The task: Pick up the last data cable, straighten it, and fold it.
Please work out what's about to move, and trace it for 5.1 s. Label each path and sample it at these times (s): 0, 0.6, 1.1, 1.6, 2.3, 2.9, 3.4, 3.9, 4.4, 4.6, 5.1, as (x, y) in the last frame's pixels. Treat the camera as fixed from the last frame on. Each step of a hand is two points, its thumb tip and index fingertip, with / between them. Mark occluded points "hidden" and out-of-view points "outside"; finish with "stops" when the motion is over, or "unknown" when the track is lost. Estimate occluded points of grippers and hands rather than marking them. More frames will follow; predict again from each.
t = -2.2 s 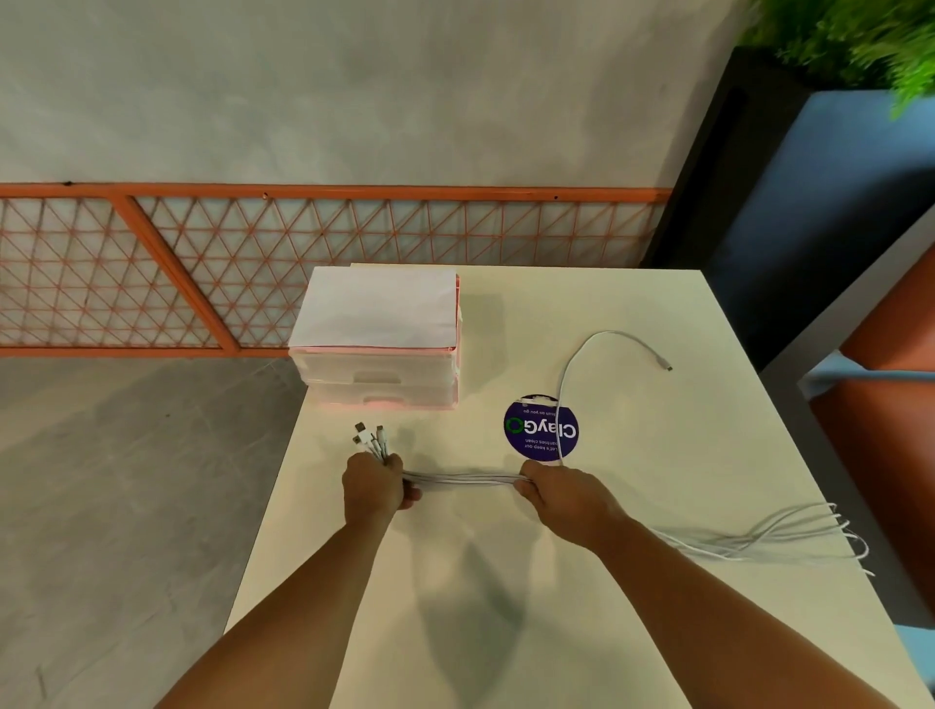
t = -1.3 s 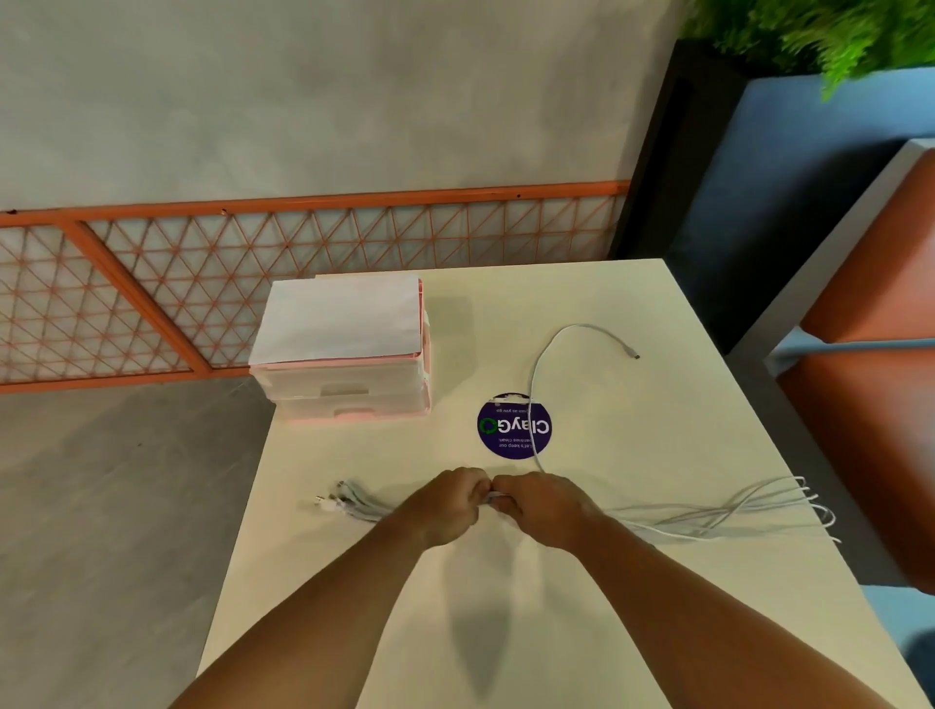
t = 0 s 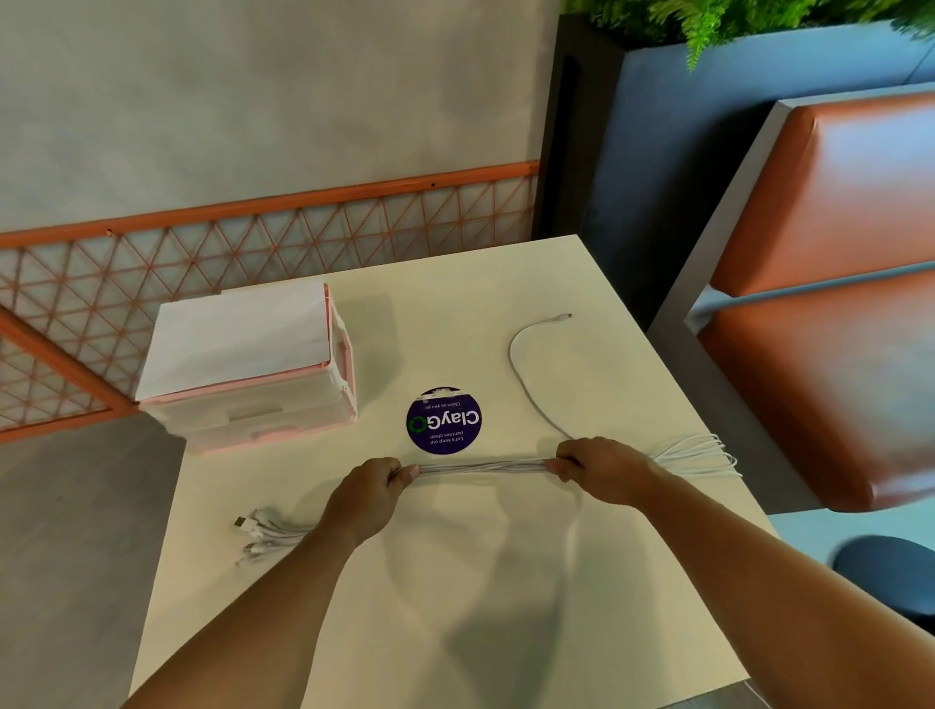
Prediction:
bundle of white data cables: (497, 466) (516, 468) (578, 461) (590, 436) (586, 435) (570, 440) (561, 444) (522, 453) (477, 460) (463, 459) (377, 466)
left hand: (415, 465)/(392, 495) (545, 437)/(530, 449) (577, 447)/(547, 476) (567, 423)/(544, 450) (545, 427)/(518, 457) (534, 429)/(512, 459) (538, 432)/(519, 460) (513, 453)/(504, 475) (390, 486)/(366, 513) (380, 477)/(359, 504) (372, 464)/(348, 493)
right hand: (548, 461)/(567, 477) (558, 456)/(562, 469) (584, 462)/(610, 475) (622, 442)/(649, 449) (697, 438)/(697, 438) (723, 444)/(717, 442) (602, 448)/(600, 407) (541, 448)/(542, 459) (564, 435)/(561, 452) (540, 445)/(542, 452) (393, 478)/(389, 492)

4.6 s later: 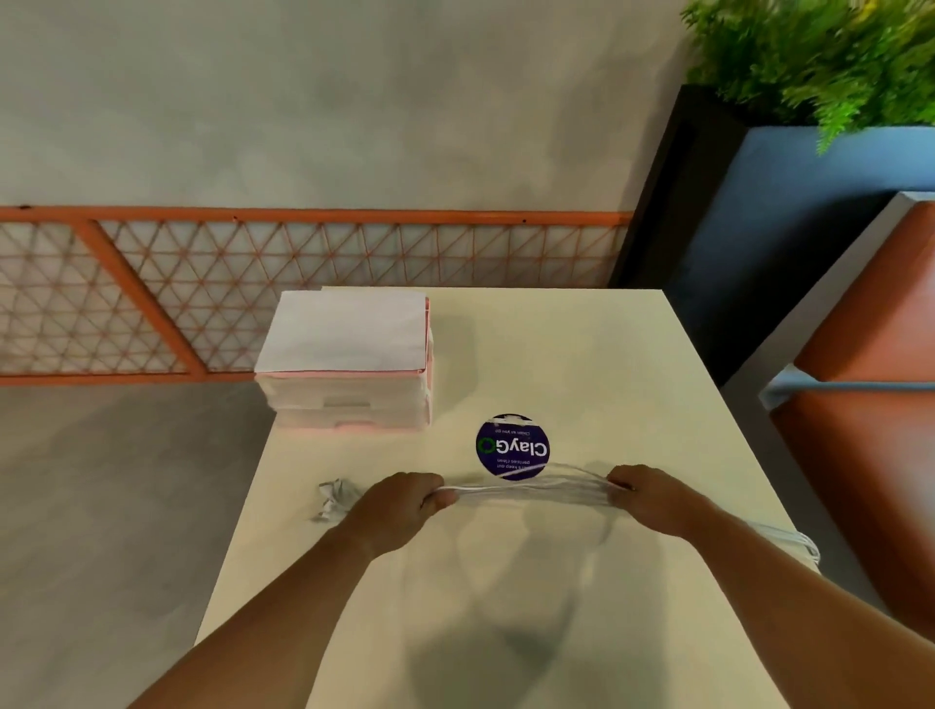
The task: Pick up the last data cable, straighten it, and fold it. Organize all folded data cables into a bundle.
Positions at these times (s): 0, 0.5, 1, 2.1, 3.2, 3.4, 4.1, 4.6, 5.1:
bundle of white data cables: (533, 488) (457, 477) (469, 389) (462, 377) (545, 418) stops
left hand: (454, 489)/(429, 510) (454, 474)/(426, 497) (451, 403)/(437, 444) (436, 394)/(431, 432) (434, 341)/(436, 374) (429, 342)/(434, 375) (437, 334)/(447, 361) (436, 332)/(455, 356) (439, 326)/(450, 360)
right hand: (611, 491)/(611, 499) (468, 492)/(463, 505) (475, 383)/(502, 406) (473, 354)/(482, 371) (449, 441)/(438, 462) (450, 439)/(440, 459) (487, 431)/(458, 447) (460, 433)/(455, 437) (461, 442)/(438, 439)

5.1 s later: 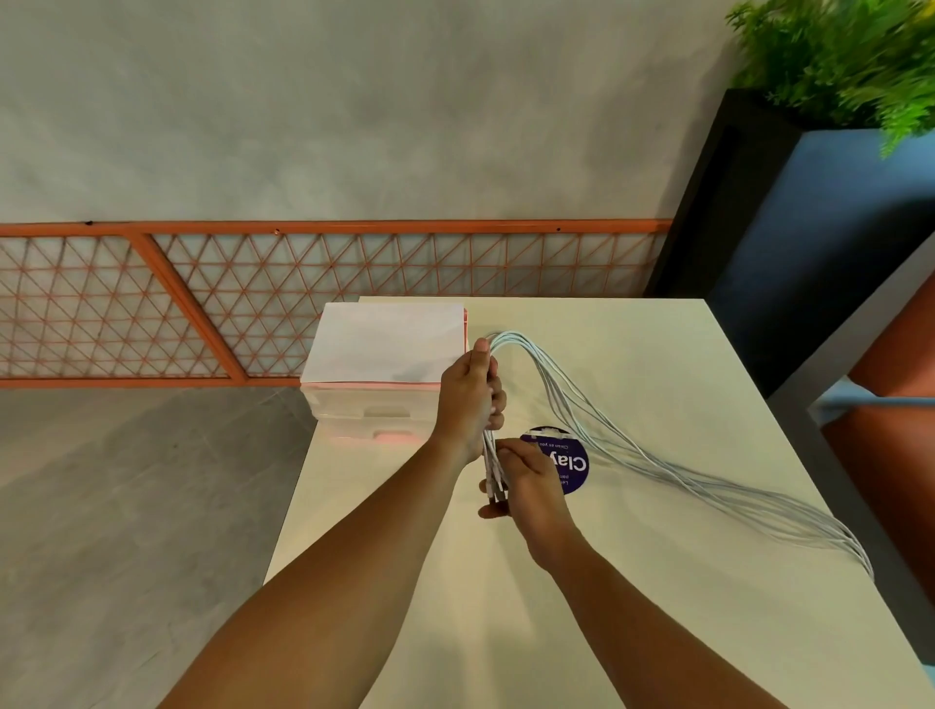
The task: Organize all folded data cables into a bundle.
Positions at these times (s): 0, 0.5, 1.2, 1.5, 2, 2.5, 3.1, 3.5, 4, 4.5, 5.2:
bundle of white data cables: (593, 433) (590, 437) (592, 439) (595, 439) (592, 434) (592, 445) (593, 441) (591, 439) (591, 446) (571, 432) (608, 435)
left hand: (485, 341)/(496, 375) (478, 340)/(483, 381) (467, 346)/(480, 383) (482, 343)/(481, 379) (470, 339)/(485, 367) (495, 350)/(503, 378) (486, 347)/(501, 372) (494, 348)/(506, 373) (514, 362)/(519, 395) (513, 361)/(508, 397) (484, 375)/(475, 407)
right hand: (505, 457)/(482, 453) (492, 447)/(498, 471) (486, 449)/(495, 463) (481, 451)/(502, 467) (495, 459)/(519, 416) (511, 450)/(500, 462) (507, 455)/(515, 423) (517, 436)/(518, 458) (506, 460)/(493, 480) (563, 341)/(548, 325) (523, 374)/(535, 400)

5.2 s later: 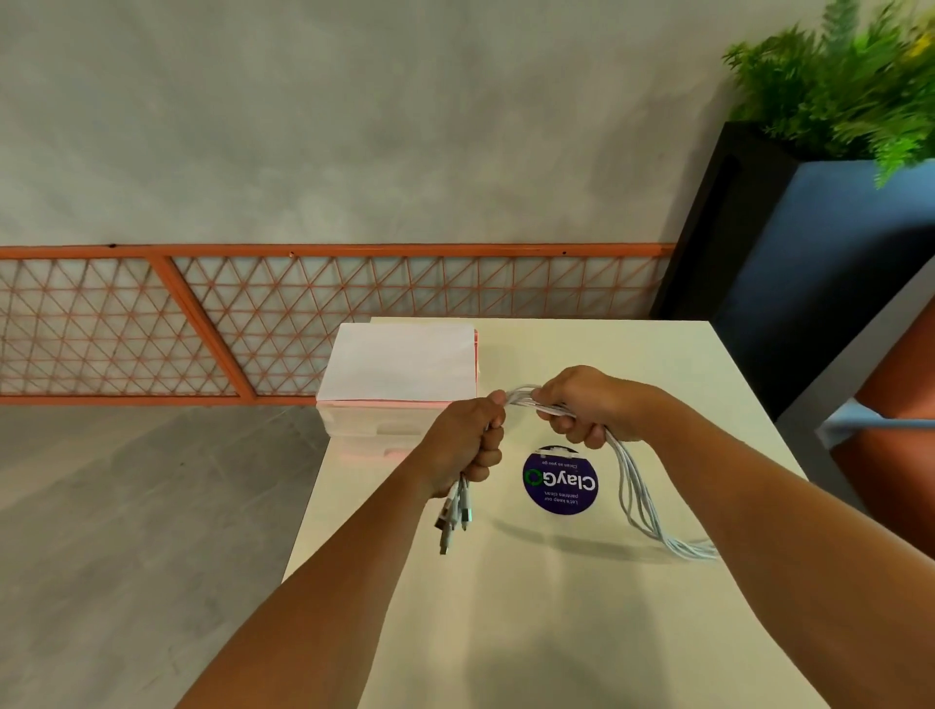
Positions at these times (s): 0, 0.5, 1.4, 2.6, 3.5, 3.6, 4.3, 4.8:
bundle of white data cables: (619, 453) (625, 440) (624, 451) (561, 387) (527, 400) (532, 405) (586, 399) (572, 402)
left hand: (498, 393)/(489, 424) (494, 385)/(497, 406) (507, 394)/(499, 419) (462, 372)/(458, 402) (440, 340)/(444, 370) (433, 341)/(439, 371) (452, 337)/(455, 371) (445, 369)/(474, 368)
right hand: (535, 392)/(547, 418) (536, 389)/(530, 376) (554, 378)/(562, 414) (566, 386)/(570, 400) (546, 393)/(541, 409) (536, 420)/(532, 409) (577, 395)/(582, 411) (575, 394)/(580, 420)

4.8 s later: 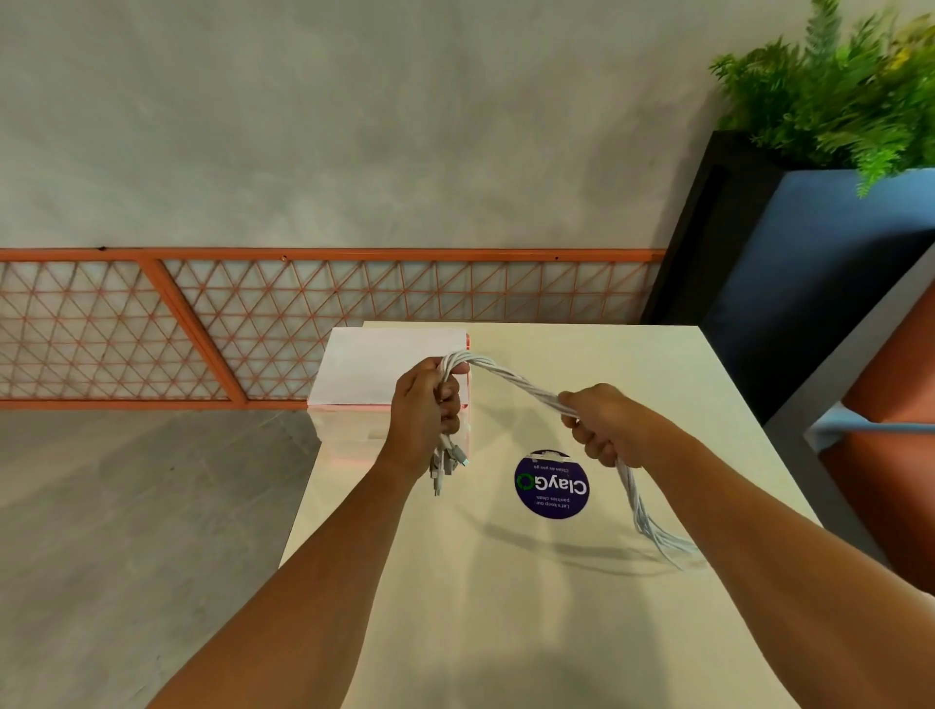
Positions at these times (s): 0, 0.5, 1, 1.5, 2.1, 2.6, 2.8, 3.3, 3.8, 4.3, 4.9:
bundle of white data cables: (561, 406) (539, 450) (500, 453) (523, 444) (575, 499) (593, 505) (508, 442) (506, 459) (543, 468) (545, 430) (527, 409)
left hand: (435, 374)/(464, 373) (453, 354)/(475, 355) (462, 347)/(469, 372) (454, 351)/(467, 373) (533, 411)/(532, 423) (501, 391)/(501, 426) (474, 383)/(487, 413) (511, 399)/(522, 427) (518, 393)/(527, 453) (515, 395)/(513, 446) (514, 395)/(498, 433)
right hand: (565, 398)/(570, 425) (513, 446)/(526, 452) (500, 430)/(511, 455) (529, 442)/(522, 456) (528, 471)/(520, 475) (503, 435)/(514, 436) (524, 436)/(516, 441) (521, 445)/(522, 468) (501, 441)/(531, 403) (529, 403)/(518, 411) (535, 392)/(535, 399)

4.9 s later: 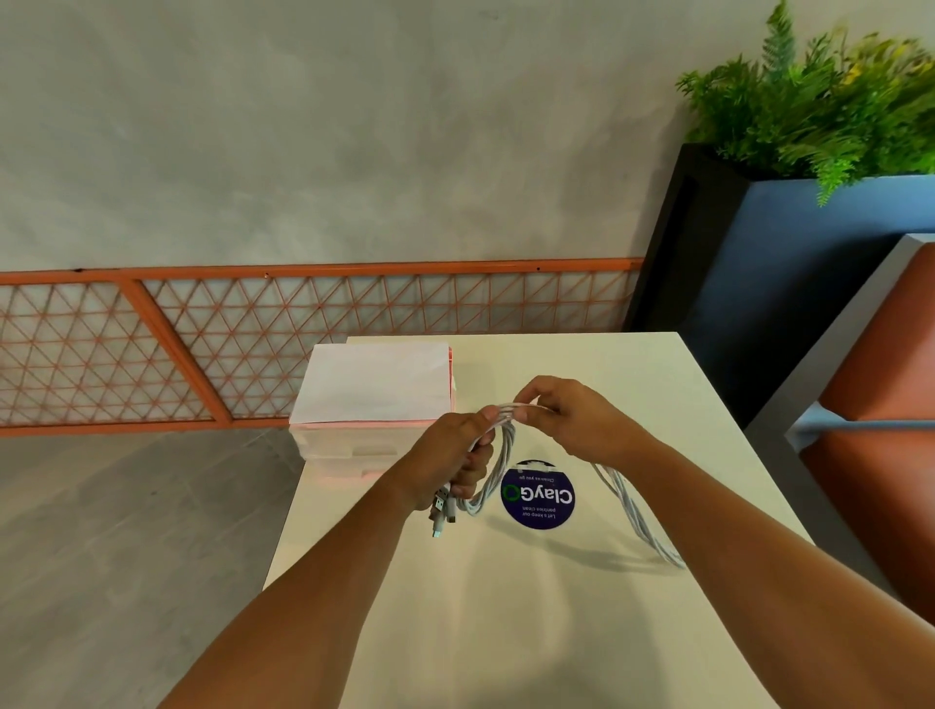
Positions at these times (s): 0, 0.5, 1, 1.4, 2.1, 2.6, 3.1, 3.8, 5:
bundle of white data cables: (507, 421) (507, 411) (520, 423) (510, 407) (512, 396) (510, 396) (505, 371) (505, 374) (500, 400)
left hand: (494, 407)/(478, 446) (484, 402)/(477, 443) (494, 410)/(478, 447) (486, 394)/(473, 432) (482, 377)/(470, 414) (477, 377)/(467, 414) (462, 349)/(460, 384) (458, 340)/(459, 372) (444, 364)/(449, 391)
right hand: (514, 404)/(515, 411) (525, 394)/(514, 406) (542, 426)/(547, 450) (530, 396)/(549, 420) (554, 408)/(546, 428) (543, 405)/(564, 436) (528, 386)/(543, 413) (549, 435)/(585, 474) (548, 484)/(566, 500)

